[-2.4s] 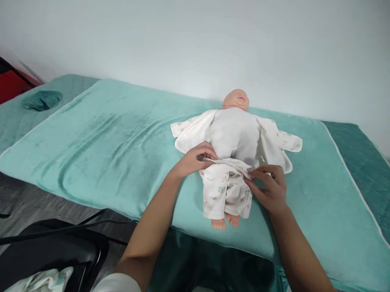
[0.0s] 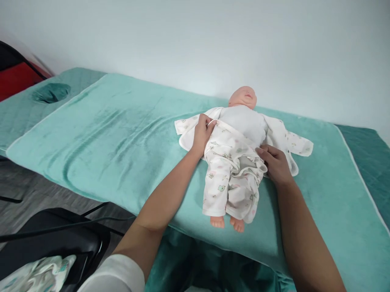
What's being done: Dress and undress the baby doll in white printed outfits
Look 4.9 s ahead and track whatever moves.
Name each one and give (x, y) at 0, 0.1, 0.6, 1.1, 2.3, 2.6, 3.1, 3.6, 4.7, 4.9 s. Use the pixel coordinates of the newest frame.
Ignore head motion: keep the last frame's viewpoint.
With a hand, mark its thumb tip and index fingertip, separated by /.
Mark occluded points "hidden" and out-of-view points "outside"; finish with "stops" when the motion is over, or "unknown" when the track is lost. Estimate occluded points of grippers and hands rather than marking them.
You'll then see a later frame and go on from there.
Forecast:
left hand: (215, 120)/(209, 124) (211, 121)/(206, 125) (221, 128)/(219, 123) (223, 133)/(221, 132) (219, 135)/(219, 136) (215, 146)/(219, 140) (216, 149)/(217, 141) (220, 145)/(219, 136) (228, 135)/(228, 135) (227, 137)/(228, 137)
right hand: (256, 150)/(263, 161) (257, 152)/(263, 159) (262, 147)/(263, 153) (256, 145)/(259, 151) (264, 146)/(268, 150) (261, 147)/(263, 151) (260, 162)/(259, 155) (256, 166)/(257, 157) (254, 147)/(264, 143) (255, 148)/(261, 144)

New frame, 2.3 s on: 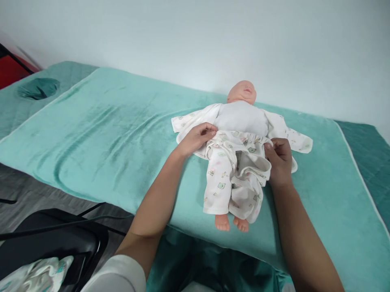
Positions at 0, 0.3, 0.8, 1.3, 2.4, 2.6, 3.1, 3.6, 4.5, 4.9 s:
white printed baby pants: (237, 170) (237, 170) (236, 172) (235, 171) (241, 170) (239, 170) (238, 170) (235, 170) (237, 168) (234, 162)
left hand: (218, 133)/(218, 133) (214, 144)/(217, 137) (214, 147)/(216, 139) (219, 143)/(218, 133) (227, 133)/(227, 132) (226, 134)/(228, 135) (218, 134)/(221, 127) (215, 135)/(220, 130) (226, 130)/(222, 128) (221, 111)/(215, 115)
right hand: (265, 143)/(268, 147) (261, 144)/(263, 148) (260, 160)/(259, 152) (256, 164)/(256, 155) (254, 145)/(264, 140) (255, 146)/(261, 141) (264, 144)/(267, 142) (252, 150)/(258, 150) (248, 129)/(254, 132) (246, 112)/(254, 117)

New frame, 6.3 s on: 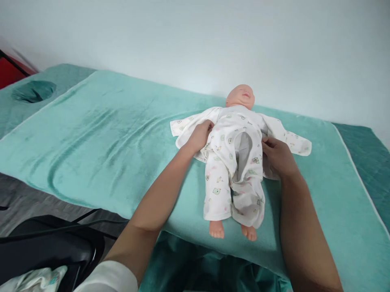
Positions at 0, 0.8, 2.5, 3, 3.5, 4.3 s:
left hand: (211, 130)/(215, 131) (222, 136)/(224, 133) (228, 134)/(230, 131) (225, 129)/(227, 128) (224, 128)/(227, 129) (212, 124)/(215, 124)
right hand: (255, 141)/(256, 146) (251, 151)/(249, 144) unknown

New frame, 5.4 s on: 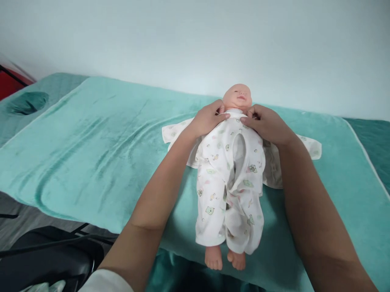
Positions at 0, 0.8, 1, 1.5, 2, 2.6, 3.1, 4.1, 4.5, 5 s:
white printed baby pants: (230, 178) (229, 183) (227, 187) (231, 195) (228, 217) (231, 191) (230, 220) (229, 217) (229, 199) (231, 185)
left hand: (228, 116)/(221, 117) (208, 142)/(213, 135) (204, 160)/(208, 151) (195, 177)/(202, 167) (195, 177)/(202, 168) (193, 178)/(203, 160) (195, 177)/(203, 167) (189, 177)/(200, 167) (200, 180)/(206, 171) (213, 174)/(217, 166)
right hand: (241, 120)/(252, 122) (255, 152)/(250, 137) (243, 212)/(242, 189) (226, 247)/(220, 240) (214, 288)/(205, 283) (247, 251)/(247, 241) outside outside (263, 228)/(254, 218) (246, 182)/(241, 174)

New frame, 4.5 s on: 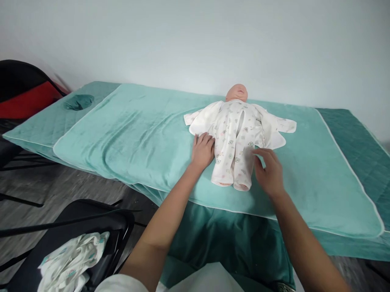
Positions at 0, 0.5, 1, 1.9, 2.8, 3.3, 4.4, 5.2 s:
left hand: (213, 145)/(216, 141) (222, 142)/(224, 139) (224, 142)/(224, 130) (210, 144)/(212, 149) (198, 134)/(199, 131) (197, 132)/(191, 130) (210, 127)/(213, 128) (227, 104)/(230, 100)
right hand: (255, 159)/(249, 154) (245, 146)/(241, 143) (242, 147)/(240, 146) (242, 150)/(240, 152) (278, 137)/(285, 137) (242, 135)/(245, 136) (243, 94)/(251, 101) (236, 101)/(241, 104)

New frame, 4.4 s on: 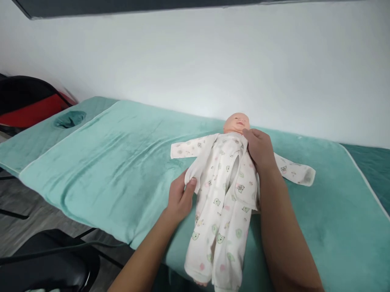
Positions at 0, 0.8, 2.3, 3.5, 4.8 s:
left hand: (193, 178)/(200, 176) (220, 145)/(225, 138) (234, 134)/(235, 135) (231, 140)/(235, 138) (232, 139)/(233, 138)
right hand: (243, 132)/(254, 142) (233, 139)/(240, 142) (237, 136)/(236, 136) (239, 142)/(238, 144) (241, 141)/(235, 142)

